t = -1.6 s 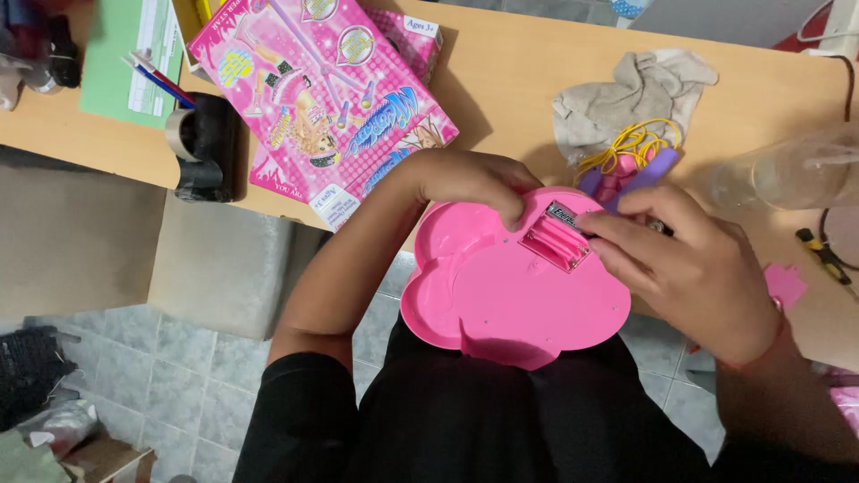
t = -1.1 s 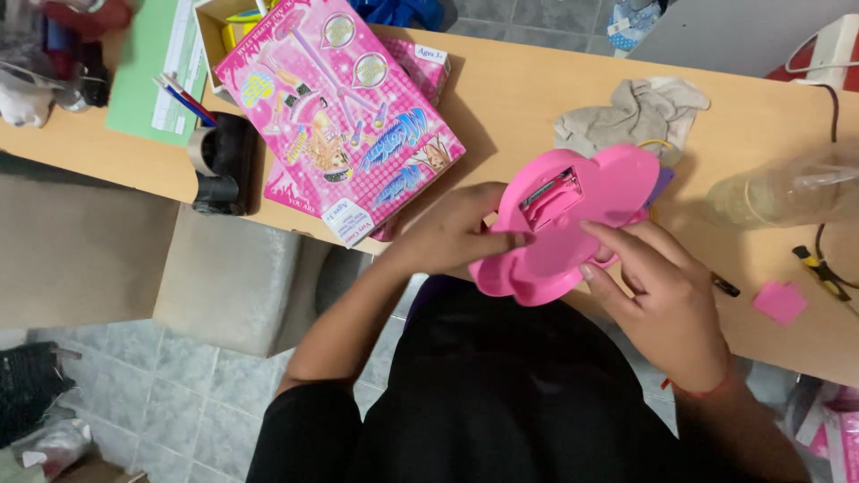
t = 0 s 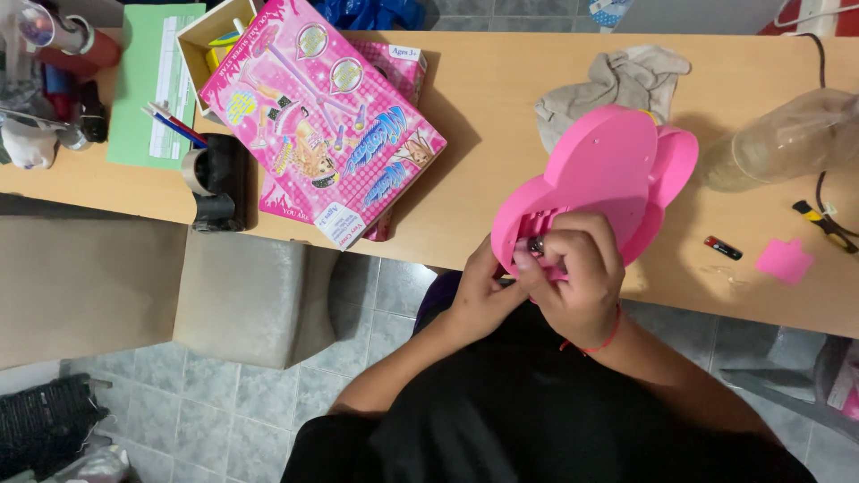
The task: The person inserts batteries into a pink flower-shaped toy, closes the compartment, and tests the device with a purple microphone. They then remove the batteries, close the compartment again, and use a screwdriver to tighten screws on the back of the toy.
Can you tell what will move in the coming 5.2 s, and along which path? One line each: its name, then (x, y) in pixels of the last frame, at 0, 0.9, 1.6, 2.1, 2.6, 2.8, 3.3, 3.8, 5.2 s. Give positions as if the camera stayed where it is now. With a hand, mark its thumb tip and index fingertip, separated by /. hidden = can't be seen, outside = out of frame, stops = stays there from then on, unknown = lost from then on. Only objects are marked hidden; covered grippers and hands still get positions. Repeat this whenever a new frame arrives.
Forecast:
pink flower-shaped toy: (597, 188) (586, 227) (548, 237) (538, 233) (550, 235) (521, 216) (489, 215) (542, 220) (549, 229)
black and red battery: (723, 248) (723, 248) (723, 248) (723, 248) (715, 243) (712, 242) (706, 238) (556, 231) (529, 273)
silver and black battery: (536, 246) (760, 252) (748, 217) (741, 198) stops
left hand: (537, 274)/(529, 237) (502, 285)/(507, 262) (495, 284)/(497, 260) (496, 280)/(496, 255) (493, 270)/(492, 246) (468, 248)/(463, 220) (444, 246)/(437, 218) (496, 250)/(485, 211) (481, 269)/(478, 232)
right hand: (522, 246)/(549, 258) (779, 239)/(778, 234) (729, 212)/(728, 207) (804, 213)/(788, 208) (775, 224)/(743, 220) (707, 224)/(684, 226) (700, 242)/(705, 229) (573, 230)/(591, 213) (538, 275)/(550, 265)

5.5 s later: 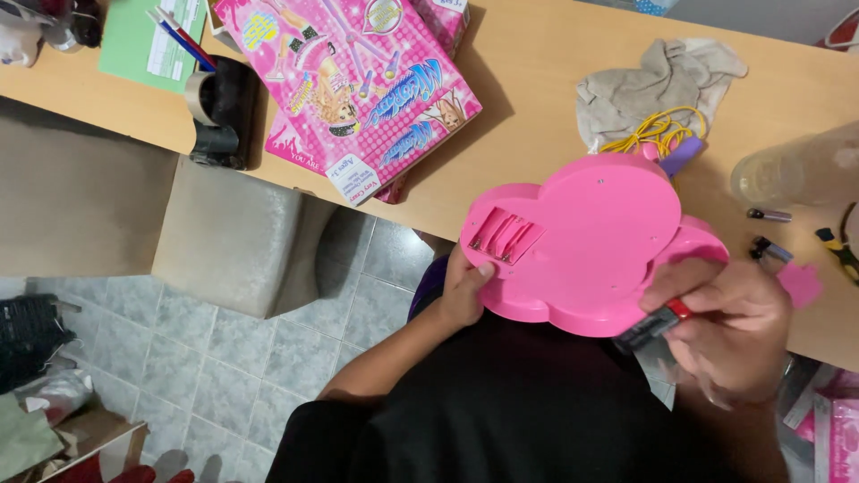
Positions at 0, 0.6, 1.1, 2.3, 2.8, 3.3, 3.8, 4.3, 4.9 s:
pink flower-shaped toy: (588, 244) (584, 222) (582, 227) (550, 212) (535, 210) (530, 207) (566, 212) (579, 217) (594, 244)
black and red battery: (652, 326) (564, 264) (521, 228) (485, 190) (477, 183) (471, 183) (501, 189) (516, 209) (538, 232)
silver and black battery: (774, 250) (774, 250) (774, 250) hidden (754, 246) (771, 221) (587, 236) (533, 205) (553, 231)
left hand: (492, 263)/(502, 233) (512, 260)/(514, 227) (517, 266)/(520, 237) (500, 229)/(487, 192) (482, 221)/(474, 186) (481, 222)/(471, 186) (508, 231)/(497, 190) (514, 246)/(515, 206) (535, 261)/(536, 232)
right hand: (673, 332)/(693, 303) (575, 269)/(601, 263) (533, 218)/(546, 207) (735, 222)/(740, 210) (746, 250)/(764, 236) (767, 231)/(785, 210) (587, 243)/(607, 234) (529, 238)/(522, 235) (603, 207)/(630, 184)

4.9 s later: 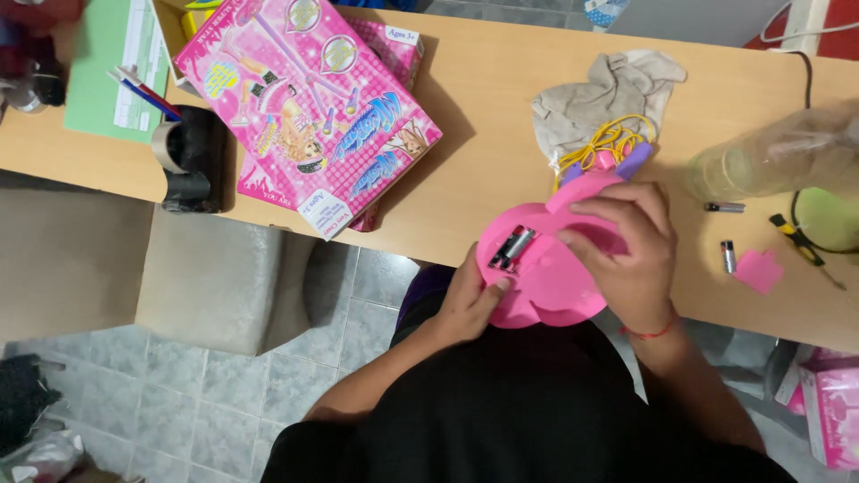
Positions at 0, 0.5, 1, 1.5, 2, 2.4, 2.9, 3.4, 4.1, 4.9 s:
pink flower-shaped toy: (556, 255) (490, 213) (525, 230) (516, 233) (533, 225) (545, 229) (550, 223) (551, 222) (545, 211) (538, 211)
black and red battery: (505, 247) (423, 208) (463, 230) (452, 243) (460, 225) (475, 235) (485, 235) (490, 238) (492, 241) (494, 245)
silver and black battery: (518, 246) (443, 208) (478, 233) (462, 245) (473, 228) (488, 237) (494, 238) (502, 239) hidden hidden
silver and black battery: (729, 256) (719, 250) (530, 244) (473, 254) (487, 231) (500, 241) (505, 242) (510, 243) hidden hidden
left hand: (505, 276)/(504, 247) (440, 245)/(429, 215) (466, 264)/(453, 221) (458, 276)/(449, 233) (462, 261)/(456, 220) (476, 270)/(472, 226) (479, 267)/(484, 234) (487, 269)/(490, 245) (489, 272)/(486, 244) (495, 273)/(489, 237)
right hand: (557, 220)/(578, 197) (704, 249)/(721, 228) (532, 241)/(550, 224) (481, 251)/(475, 227) (528, 275)/(510, 263) (499, 269)/(493, 259) (476, 247)/(488, 237) (504, 233)/(505, 227) (489, 242)/(490, 235) (495, 241)/(507, 232)

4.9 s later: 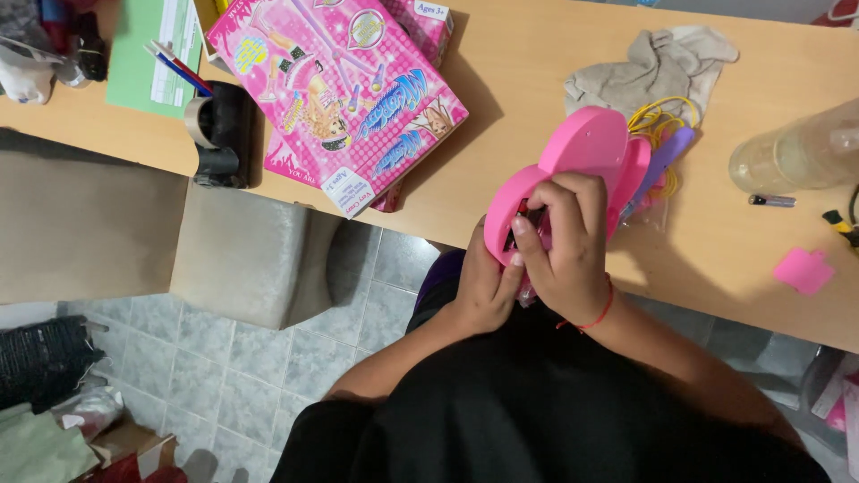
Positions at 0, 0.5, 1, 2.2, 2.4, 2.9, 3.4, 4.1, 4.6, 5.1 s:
pink flower-shaped toy: (566, 192) (572, 195) (571, 195) (572, 200) (576, 201) (578, 204) (581, 208) (583, 205) (589, 203) (580, 199)
black and red battery: (517, 224) (519, 223) (517, 221) (519, 228) (520, 230) (525, 231) (527, 230) (535, 228) (537, 222) (524, 226)
right hand: (518, 220)/(532, 212) (520, 217)/(527, 199) (513, 213)/(526, 192) (508, 220)/(530, 203) (508, 224)/(528, 204) (529, 225)/(539, 203) (529, 217)/(544, 203) (530, 220)/(552, 211) (546, 209)/(557, 203) (543, 220)/(528, 200)

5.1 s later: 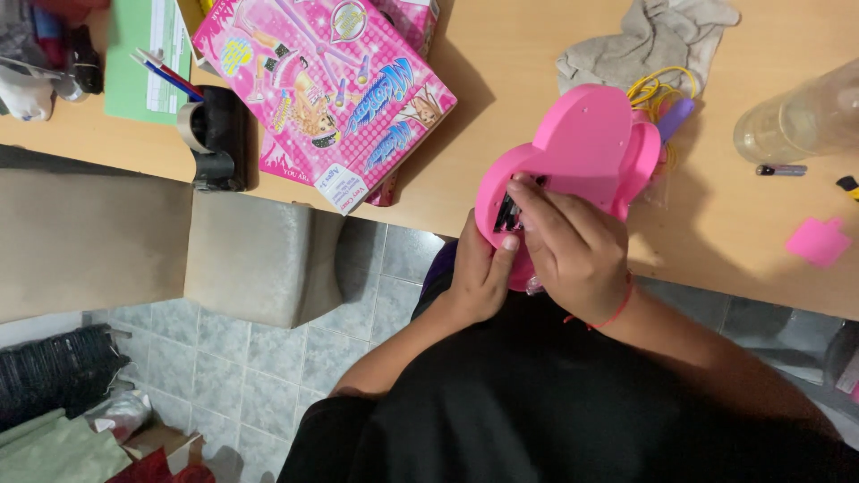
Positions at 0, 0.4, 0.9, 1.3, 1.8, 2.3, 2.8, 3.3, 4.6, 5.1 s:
pink flower-shaped toy: (569, 180) (552, 174) (491, 150) (486, 167) (493, 164) (488, 177) (464, 167) (466, 171) (488, 172) (506, 161)
black and red battery: (506, 211) (499, 184) hidden hidden hidden hidden hidden hidden hidden hidden
purple toy microphone with yellow cord: (672, 121) (672, 121) (672, 121) (672, 121) (672, 121) (672, 121) (672, 121) (672, 121) (672, 121) (644, 147)
left hand: (507, 241)/(504, 210) (496, 219)/(495, 191) (516, 247)/(515, 211) (418, 190)/(357, 134) (417, 150)/(402, 91) (388, 144)/(394, 91) (363, 136)/(362, 88) (366, 125)/(375, 86) (450, 204)/(423, 154) (470, 206)/(435, 155)
right hand: (525, 204)/(508, 183) (553, 194)/(531, 159) (551, 186)/(554, 132) (544, 190)/(546, 144) (510, 202)/(538, 158) (492, 225)/(529, 187) (469, 209)/(502, 170) (477, 208)/(506, 171) (519, 162)/(518, 129) (650, 147)/(629, 136)

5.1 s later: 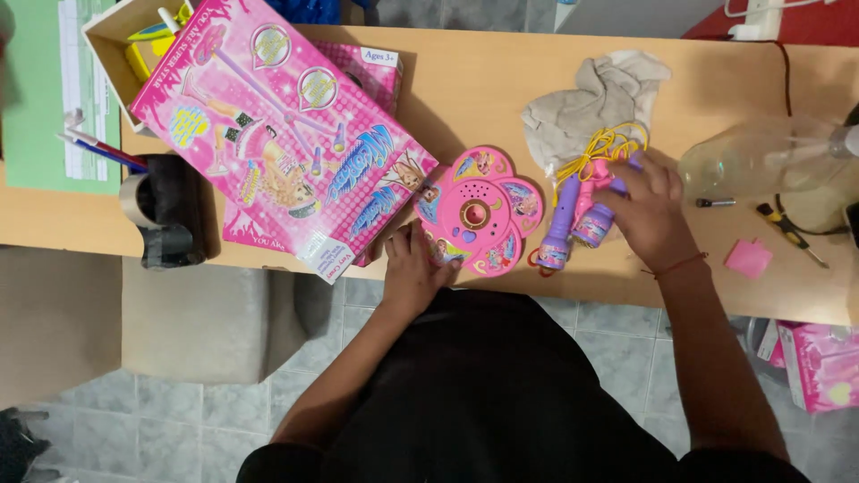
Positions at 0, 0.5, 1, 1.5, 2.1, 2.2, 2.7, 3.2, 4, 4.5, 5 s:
purple toy microphone with yellow cord: (608, 201) (738, 256) (714, 271) (739, 260) (712, 252) (706, 255) (715, 276) (711, 270) (692, 261) (697, 273) (697, 280)
left hand: (457, 268)/(416, 221) (501, 270)/(467, 212) (482, 306)/(485, 295) (500, 254)/(506, 237) (485, 232)/(492, 219) (485, 231)/(487, 221) (485, 232)/(489, 235) (489, 232)/(488, 232) (452, 255)/(453, 233) (480, 256)/(468, 227) (501, 241)/(498, 234)
right hand: (615, 204)/(596, 196) (733, 288)/(726, 247) (726, 303)/(687, 263) (774, 295)/(743, 240) (694, 296)/(670, 241) (688, 298)/(667, 244) (713, 312)/(695, 257) (703, 311)/(688, 258) (692, 296)/(673, 247) (699, 308)/(677, 256) (697, 314)/(677, 266)

